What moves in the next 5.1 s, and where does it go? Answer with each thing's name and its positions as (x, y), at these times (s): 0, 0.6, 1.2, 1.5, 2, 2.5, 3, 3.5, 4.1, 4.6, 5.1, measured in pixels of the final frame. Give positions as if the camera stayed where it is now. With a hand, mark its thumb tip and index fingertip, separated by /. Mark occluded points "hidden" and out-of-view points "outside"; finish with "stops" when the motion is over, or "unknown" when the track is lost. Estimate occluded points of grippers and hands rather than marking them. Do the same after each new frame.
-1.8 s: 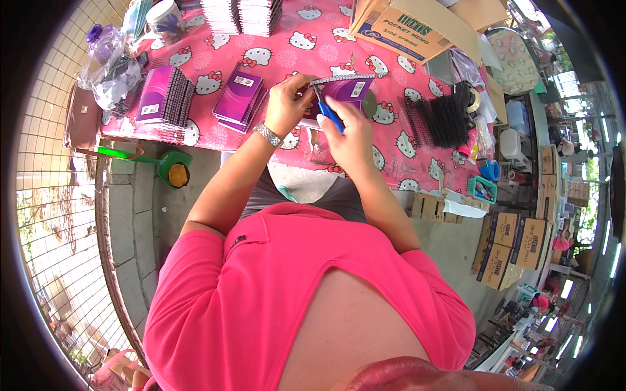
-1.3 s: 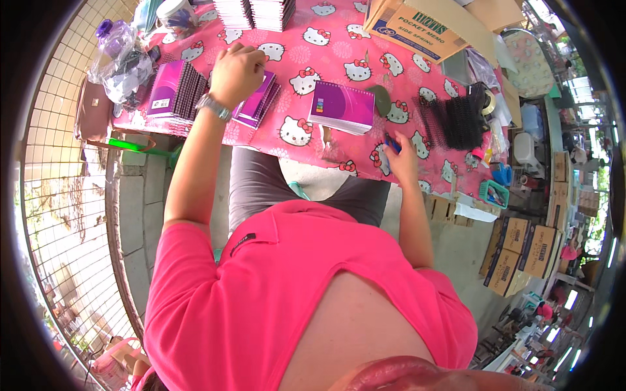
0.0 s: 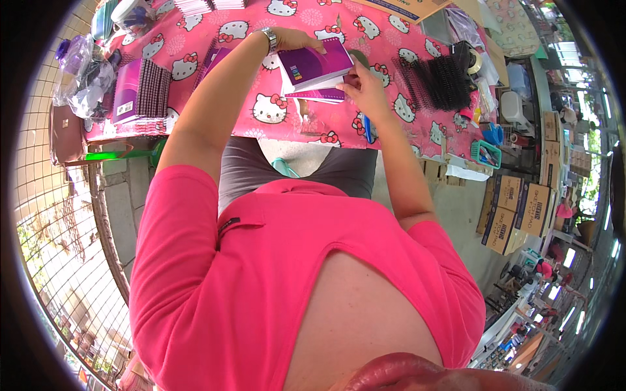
dark green rubber pad: (360, 60) (360, 60) (360, 60) (360, 60) (360, 60) (360, 60) (360, 60) (356, 63) (369, 76) (367, 77) (348, 68)
purple pocket notebook: hidden hidden (321, 73) (334, 64) (312, 66) (315, 67) (312, 70) (313, 69) (311, 72) (316, 76) (315, 75)
stack of unbound purple notebooks: (315, 65) (315, 67) (328, 92) stops
black spiral coil: hidden hidden hidden (411, 82) (378, 84) (375, 87) (373, 84) (380, 96) (376, 104) (379, 109) (353, 90)
left hand: (325, 52)/(321, 57) (302, 65)/(260, 50) (307, 89)/(313, 79) (315, 61)/(324, 50) (332, 75)/(331, 65) (336, 77)/(328, 71) (338, 81)/(347, 67) (343, 87)/(346, 74) (338, 91)/(342, 73) (325, 83)/(321, 63) (325, 82)/(320, 60)
right hand: (338, 86)/(348, 58) (343, 65)/(360, 57) (406, 82)/(409, 77) (424, 72)/(415, 64) (365, 78)/(360, 66) (361, 88)/(360, 73) (363, 91)/(363, 73) (360, 56)/(363, 42) (357, 87)/(371, 75) (356, 76)/(340, 69) (348, 68)/(334, 63)

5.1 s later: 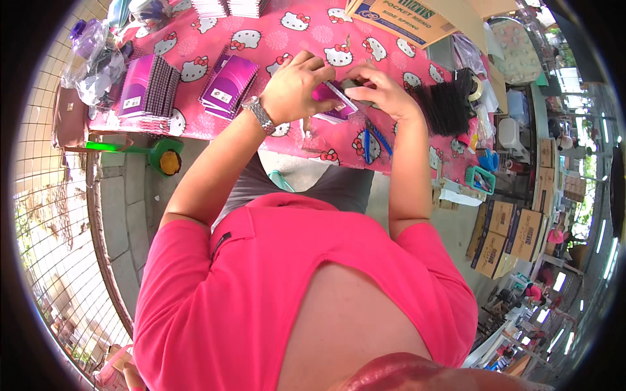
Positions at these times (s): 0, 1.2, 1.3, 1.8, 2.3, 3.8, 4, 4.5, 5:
blue-handled pliers: (373, 138) (373, 145) (378, 140) (312, 99) (375, 118) (374, 139) stops
dark green rubber pad: (356, 90) (373, 93) (373, 93) (373, 93) (373, 93) (373, 93) (373, 93) (365, 96) (375, 99)
purple pocket notebook: (325, 95) (338, 84) (336, 80) (337, 80) (248, 58) (228, 80) stops
purple pocket notebook: hidden (324, 102) (324, 102) (324, 102) (324, 102) (327, 86) (326, 85) (325, 83) (334, 93)
black spiral coil: (360, 112) (349, 72) (347, 70) (347, 69) (234, 48) (245, 85) stops
black spiral coil: hidden hidden hidden hidden hidden (367, 110) (367, 109) (378, 130) (377, 131)
left hand: (332, 101)/(330, 80) (321, 72)/(313, 60) (317, 71)/(313, 60) (304, 77)/(306, 66) (224, 68)/(219, 62) (343, 94)/(345, 86) (343, 98)/(347, 88) (340, 104)/(348, 92) (340, 108)/(338, 88)
right hand: (357, 91)/(343, 84) (364, 149)/(381, 135) (363, 147)/(381, 131) (314, 115)/(325, 81) (358, 125)/(373, 109) (355, 103)/(359, 92) (354, 106)/(362, 94) (361, 92)/(368, 84) (390, 111)/(367, 90)

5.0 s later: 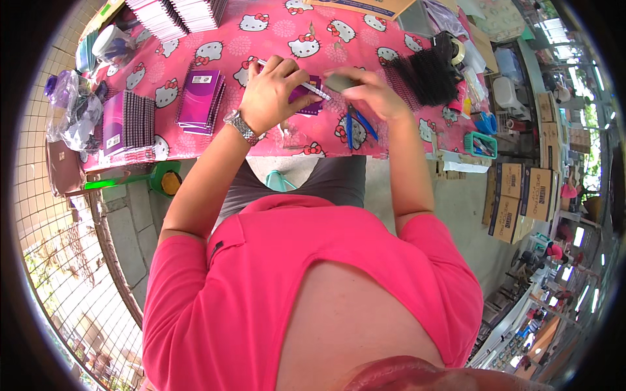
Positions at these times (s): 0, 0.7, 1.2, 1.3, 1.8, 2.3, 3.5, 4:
blue-handled pliers: (356, 122) (356, 122) (356, 122) (356, 122) (356, 122) (351, 125) (309, 111) (346, 129)
dark green rubber pad: (341, 83) (355, 84) (329, 71) (320, 63) (319, 65) (345, 77) stops
purple pocket notebook: (295, 87) (297, 89) (303, 91) (301, 89) (303, 88) (306, 74) (274, 59) (193, 92)
black spiral coil: (352, 115) (333, 102) (319, 91) (313, 87) (303, 80) (309, 65) (276, 58) (202, 89)
left hand: (310, 100)/(303, 80) (311, 99)/(306, 76) (296, 81)/(286, 64) (295, 81)/(285, 63) (292, 80)/(283, 63) (282, 68)/(274, 59) (239, 68)/(240, 57) (264, 76)/(266, 59)
right hand: (359, 92)/(332, 75) (362, 93)/(334, 71) (337, 78)/(315, 64) (334, 76)/(309, 61) (328, 72)/(302, 56) (346, 130)/(361, 111) (308, 116)/(314, 92) (385, 79)/(393, 75)

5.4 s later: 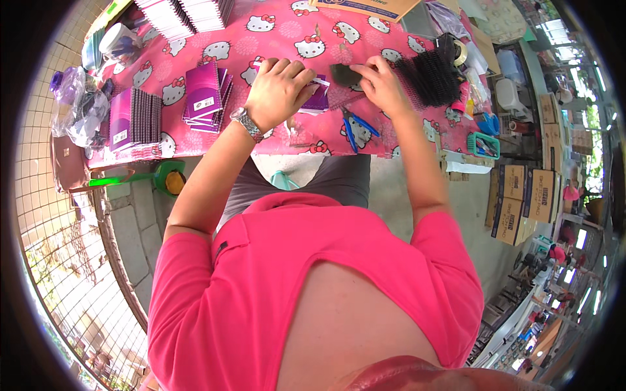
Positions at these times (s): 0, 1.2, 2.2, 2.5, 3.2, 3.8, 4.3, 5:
blue-handled pliers: (354, 126) (354, 126) (354, 126) (354, 126) (354, 126) (354, 126) (354, 126) (302, 109)
dark green rubber pad: (345, 75) (340, 72) (340, 72) (339, 66) (348, 80) (325, 66) (337, 66) (337, 66)
purple pocket notebook: (298, 87) (295, 80) (288, 85) (294, 82) (304, 87) (305, 86) (307, 74) (311, 73)
black spiral coil: (368, 92) (349, 92) (351, 110) (356, 116) (348, 107) (331, 91) (321, 63) (323, 58)
left hand: (312, 87)/(311, 76) (316, 85)/(312, 75) (320, 96)/(322, 82) (314, 90)/(306, 71) (312, 93)/(308, 70) (298, 81)/(290, 61) (291, 67)/(284, 58) (289, 71)/(281, 65)
right hand: (363, 80)/(353, 69) (340, 92)/(338, 83) (340, 77)/(342, 73) (342, 73)/(338, 61) (351, 87)/(327, 71) (345, 74)/(320, 58) (354, 81)/(363, 68) (308, 129)/(315, 98)

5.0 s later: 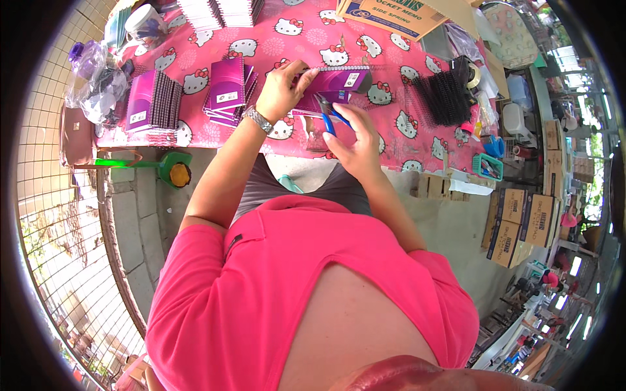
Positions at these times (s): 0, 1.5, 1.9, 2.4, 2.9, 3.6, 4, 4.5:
blue-handled pliers: (330, 113) (390, 138) stops
dark green rubber pad: (364, 84) (364, 84) (364, 84) (364, 84) (362, 81) (376, 94) (369, 88) (367, 76)
purple pocket notebook: (337, 81) (230, 85) stops
purple pocket notebook: (315, 103) (318, 94) (323, 81) (322, 82) (322, 84) (333, 93) stops
black spiral coil: (349, 68) (245, 89) stops
black spiral coil: hidden (378, 104) (373, 98) (370, 102) (379, 116) (378, 121) (368, 108) (353, 91)
left hand: (316, 76)/(308, 70) (317, 124)/(326, 111) (327, 90)/(335, 81) (342, 93)/(346, 82) (344, 99)/(344, 88) (340, 103)/(338, 83) (340, 103)/(340, 81) (329, 86)/(325, 66)
right hand: (329, 134)/(339, 106) (374, 105)/(376, 100) (363, 98)/(361, 86) (361, 103)/(360, 89) (359, 84)/(362, 69) (388, 108)/(369, 86) (377, 103)/(357, 84) (368, 88)/(349, 70)

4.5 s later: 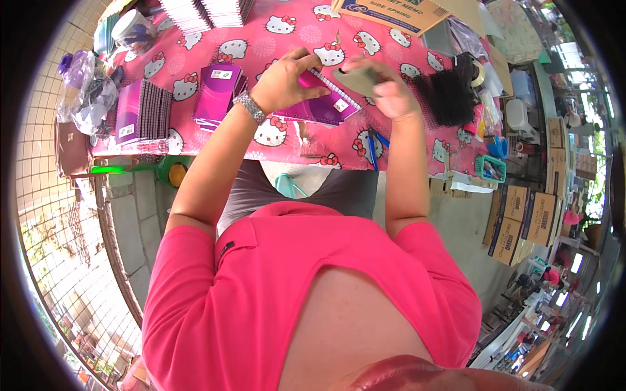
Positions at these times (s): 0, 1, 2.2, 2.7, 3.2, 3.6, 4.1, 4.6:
blue-handled pliers: (376, 144) (327, 122) (380, 149) stops
dark green rubber pad: (360, 80) (364, 97) stops
purple pocket notebook: (329, 98) (333, 82) (209, 92) stops
purple pocket notebook: hidden (312, 105) (312, 105) (312, 98) (310, 85) (312, 84) (310, 86) (321, 94)
black spiral coil: (345, 97) (341, 72) (230, 92) stops
black spiral coil: hidden hidden (408, 92) (396, 96) (362, 98) (356, 102) (372, 123) (371, 133)
left hand: (321, 89)/(316, 68) (310, 82)/(303, 71) (284, 84)/(287, 68) (315, 100)/(320, 91) (329, 91)/(326, 82) (332, 93)/(334, 81) (330, 101)/(336, 87) (331, 108)/(327, 87)
right hand: (362, 92)/(342, 72) (323, 141)/(338, 110) (401, 95)/(409, 94) (385, 95)/(383, 82) (352, 98)/(352, 90) (351, 102)/(356, 85) (357, 87)/(364, 78) (377, 106)/(353, 90)

